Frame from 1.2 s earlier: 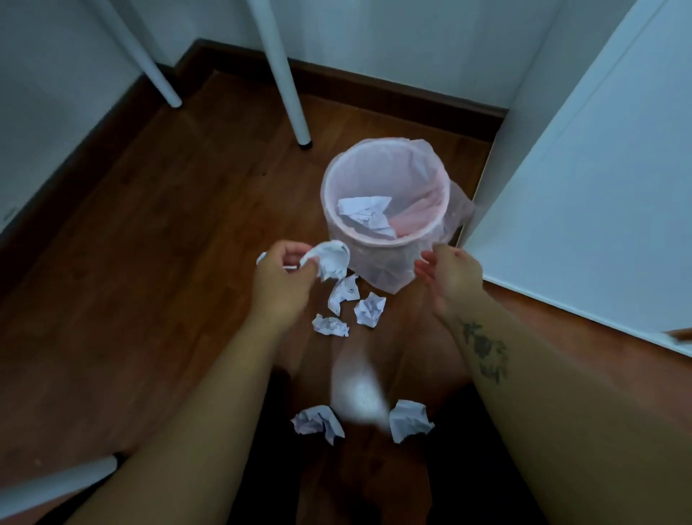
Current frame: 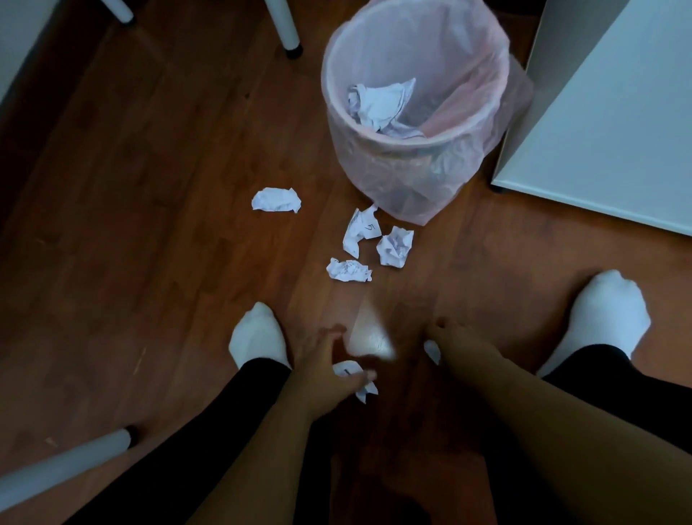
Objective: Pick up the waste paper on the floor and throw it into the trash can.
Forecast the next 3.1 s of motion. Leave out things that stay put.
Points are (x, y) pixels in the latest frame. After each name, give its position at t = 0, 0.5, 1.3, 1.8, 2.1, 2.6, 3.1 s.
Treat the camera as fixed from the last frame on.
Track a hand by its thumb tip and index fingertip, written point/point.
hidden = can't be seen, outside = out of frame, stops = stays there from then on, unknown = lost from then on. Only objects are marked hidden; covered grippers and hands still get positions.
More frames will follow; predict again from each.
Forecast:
crumpled white paper: (434, 351) (396, 69) (435, 87) stops
crumpled white paper: (355, 379) (361, 251) (372, 46) (405, 82) stops
crumpled white paper: (395, 247) (395, 247) (395, 247) (395, 247) (395, 247) (402, 247) (365, 229)
crumpled white paper: (349, 271) (349, 271) (349, 271) (349, 271) (349, 271) (349, 271) (340, 283)
right hand: (428, 347)/(430, 339) (384, 58)/(386, 66) (547, 90)/(521, 99) unknown

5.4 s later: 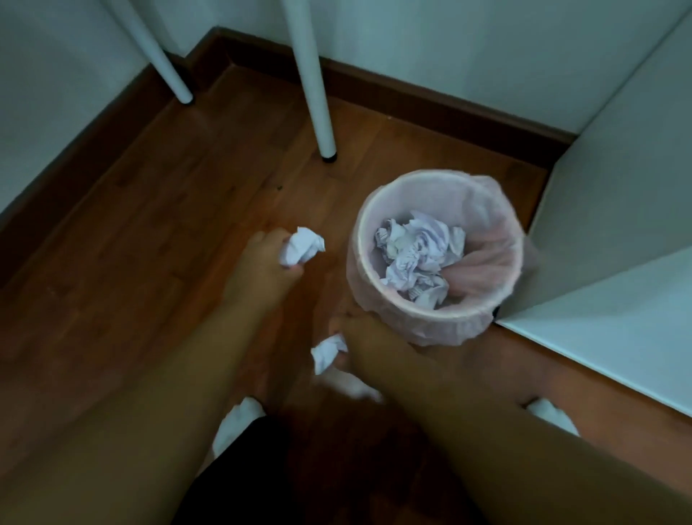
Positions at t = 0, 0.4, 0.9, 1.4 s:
crumpled white paper: (328, 353) (478, 254) (490, 241) (490, 241)
crumpled white paper: (302, 247) (382, 220) hidden hidden
trash can with pink liner: (438, 255) (438, 255) (436, 261) (472, 236)
left hand: (300, 268)/(295, 247) (386, 246)/(367, 202) (374, 255)/(359, 240) (412, 249)/(412, 230)
right hand: (339, 343)/(333, 323) (461, 263)/(473, 228) (463, 316)/(461, 282) (513, 282)/(504, 278)

